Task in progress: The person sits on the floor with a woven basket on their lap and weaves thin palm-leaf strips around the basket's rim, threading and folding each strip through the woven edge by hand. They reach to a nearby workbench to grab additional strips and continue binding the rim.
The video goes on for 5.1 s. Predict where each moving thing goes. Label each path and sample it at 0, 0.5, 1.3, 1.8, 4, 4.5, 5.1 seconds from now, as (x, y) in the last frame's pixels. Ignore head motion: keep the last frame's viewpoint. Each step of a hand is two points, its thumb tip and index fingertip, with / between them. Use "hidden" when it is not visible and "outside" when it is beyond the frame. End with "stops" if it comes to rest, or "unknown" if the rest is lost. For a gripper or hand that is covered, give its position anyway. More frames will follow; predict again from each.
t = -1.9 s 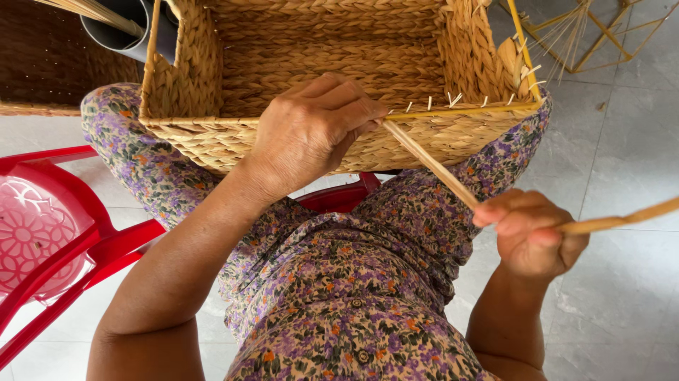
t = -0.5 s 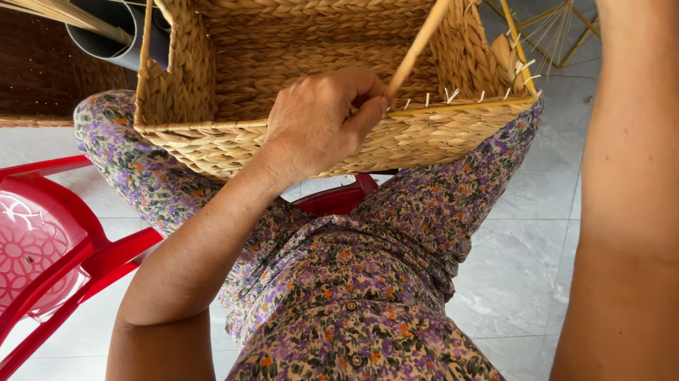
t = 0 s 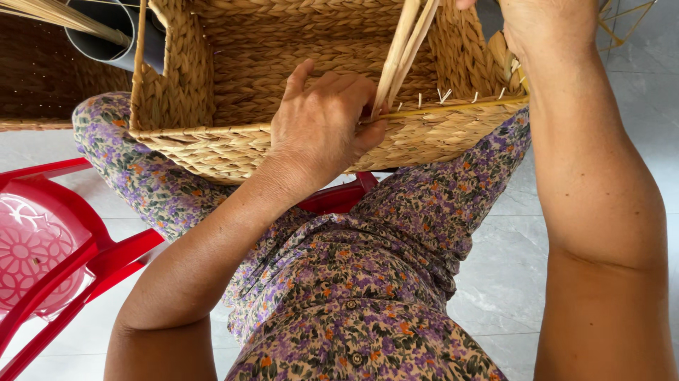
long dried palm-leaf strip: hidden hidden (448, 255) (408, 186) hidden hidden (379, 58)
left hand: (377, 124)/(366, 105) (372, 129)/(363, 106) (363, 104)/(370, 104) (371, 98)/(363, 103) (388, 106)/(369, 103) (378, 124)/(364, 96) (383, 121)/(370, 103)

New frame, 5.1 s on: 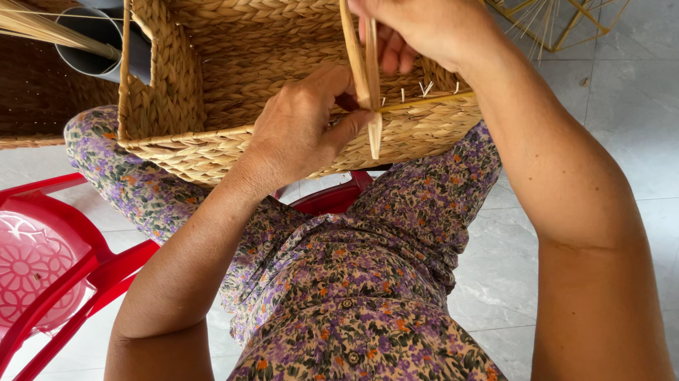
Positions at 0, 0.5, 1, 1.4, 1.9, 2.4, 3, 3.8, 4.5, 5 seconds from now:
rectangular woven basket with yellow wire rim: (308, 76) (309, 71) (309, 66) (310, 66) (309, 60) stops
long dried palm-leaf strip: (363, 58) (370, 64) (441, 244) (534, 170) (537, 172) (501, 31) (506, 43) (505, 51) (520, 52) (528, 49)
left hand: (369, 119)/(355, 102) (375, 104)/(357, 100) (372, 101)/(347, 106) (373, 116)/(365, 101) (377, 146)/(381, 126) (439, 282)/(460, 257) (442, 306)/(452, 281) (453, 304)/(449, 283) (456, 304)/(456, 275) outside
right hand: (366, 2)/(368, 27) (377, 140)/(386, 132) (407, 176)/(401, 154) (543, 179)/(482, 184) (543, 175)/(485, 188) outside/(537, 3) outside/(531, 14) outside/(530, 26) outside/(537, 34) (581, 2)/(539, 37)

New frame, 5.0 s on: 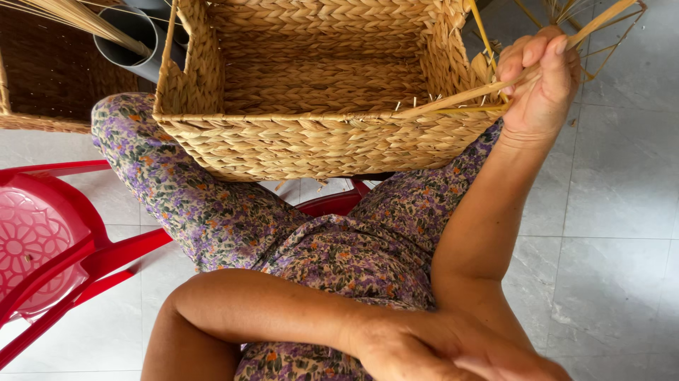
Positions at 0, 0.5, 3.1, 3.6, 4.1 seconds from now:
long dried palm-leaf strip: (520, 76) (516, 78) (421, 55) (413, 59) (398, 64)
left hand: outside outside (392, 127)/(373, 105) (394, 126)/(374, 103) (381, 114)/(372, 113)
right hand: (565, 40)/(529, 67) (562, 43)/(527, 70) outside/(422, 24) (422, 3)/(415, 28) (418, 37)/(420, 44)

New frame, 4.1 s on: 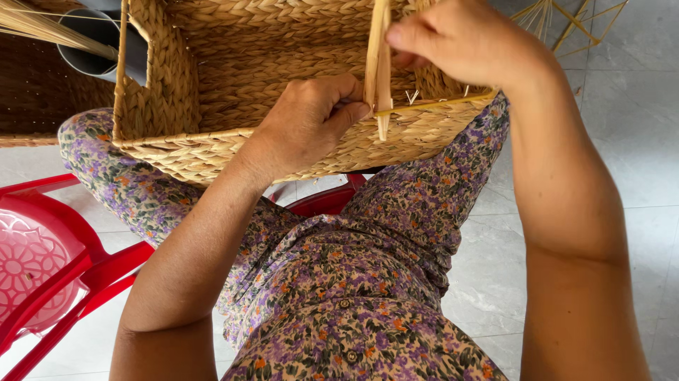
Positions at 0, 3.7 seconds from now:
left hand: (364, 112)/(355, 111) (381, 106)/(362, 104)
right hand: (397, 24)/(401, 30) (433, 23)/outside

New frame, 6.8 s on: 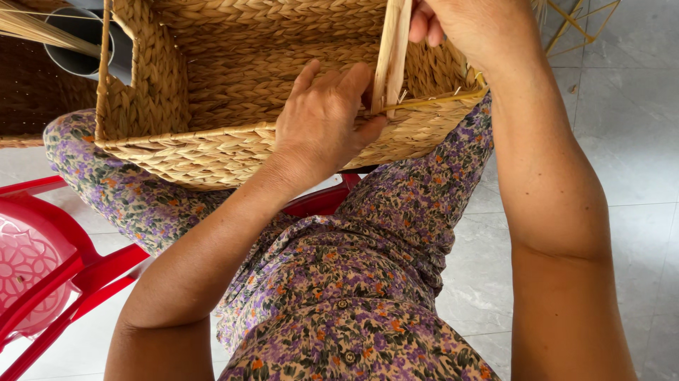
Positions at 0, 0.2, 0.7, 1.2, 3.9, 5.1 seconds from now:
long dried palm-leaf strip: (393, 48) (380, 58) (375, 65) (424, 206) (398, 45) (397, 47)
left hand: (381, 119)/(363, 89) (376, 110)/(369, 101) (375, 97)/(361, 98) (376, 96)/(359, 106) (382, 117)/(367, 88) (389, 100)/(375, 99)
right hand: outside/(398, 6) (384, 21)/(376, 43) (400, 126)/(402, 123) (398, 155)/(390, 142) outside (413, 103)/(422, 81)

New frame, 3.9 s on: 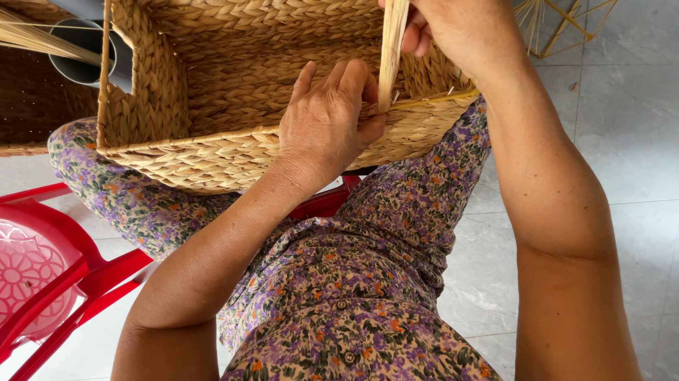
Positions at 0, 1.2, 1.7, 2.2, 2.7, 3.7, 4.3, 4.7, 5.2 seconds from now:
rectangular woven basket with yellow wire rim: (289, 76) (282, 72) (304, 63) (322, 66) (323, 69) (319, 68) (303, 62) (283, 70) (284, 75)
long dried palm-leaf strip: (392, 48) (391, 49) (412, 36) (408, 43) (421, 34) (452, 13) (482, 2) (438, 35) (419, 41)
left hand: (378, 119)/(362, 90) (384, 102)/(370, 101) (409, 98)/(401, 83) (419, 81)/(404, 73) (420, 75)/(402, 74) (428, 93)/(424, 72) (418, 104)/(397, 104) (405, 115)/(390, 99) (400, 120)/(381, 102)
right hand: outside/(381, 1) (407, 104)/(415, 83) (420, 94)/(430, 88) (417, 95)/(419, 82) (425, 83)/(425, 69) outside outside outside outside/(413, 10)

